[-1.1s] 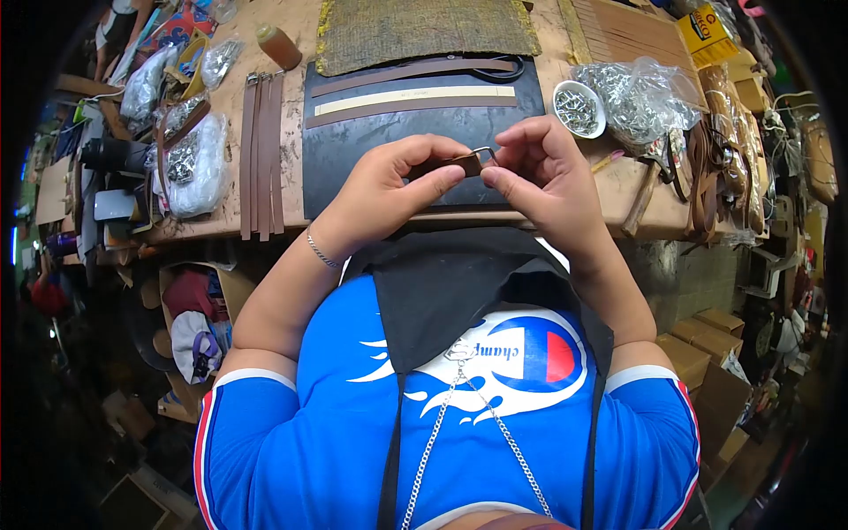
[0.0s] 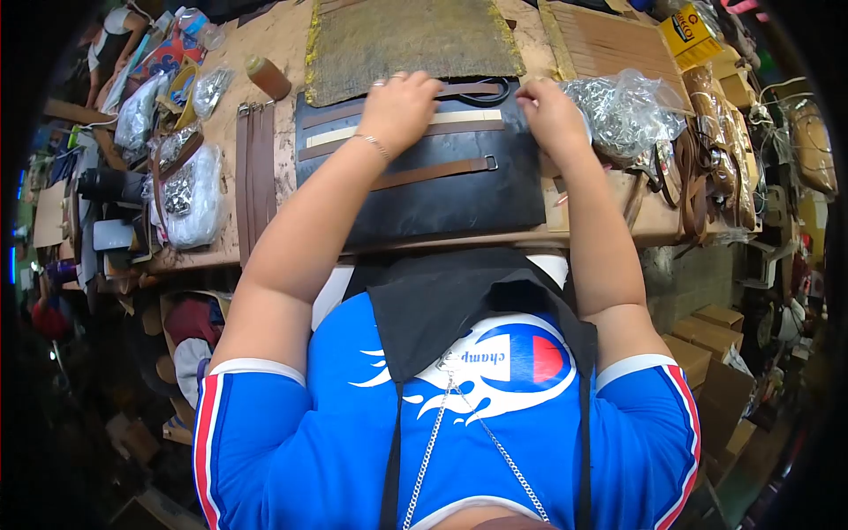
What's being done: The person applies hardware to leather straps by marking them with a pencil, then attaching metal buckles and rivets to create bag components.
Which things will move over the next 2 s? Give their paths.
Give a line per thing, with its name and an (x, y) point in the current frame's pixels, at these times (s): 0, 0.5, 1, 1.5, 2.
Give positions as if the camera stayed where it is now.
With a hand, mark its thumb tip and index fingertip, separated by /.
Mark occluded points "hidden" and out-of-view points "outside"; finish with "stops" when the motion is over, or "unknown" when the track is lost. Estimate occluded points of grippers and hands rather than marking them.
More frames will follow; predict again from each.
brown leather strap: (360, 107) (355, 131) (413, 137) (450, 150) (457, 164)
metal buckle: hidden hidden (566, 120) (512, 139) (484, 156)
left hand: (436, 106)/(433, 91) (443, 92)/(442, 86) (408, 145)/(405, 144) (438, 155)/(431, 158) (447, 160)/(442, 171)
right hand: (523, 98)/(522, 94) (558, 136)/(558, 133) (563, 118)/(567, 120) (531, 135)/(535, 141) (487, 178)/(497, 124)

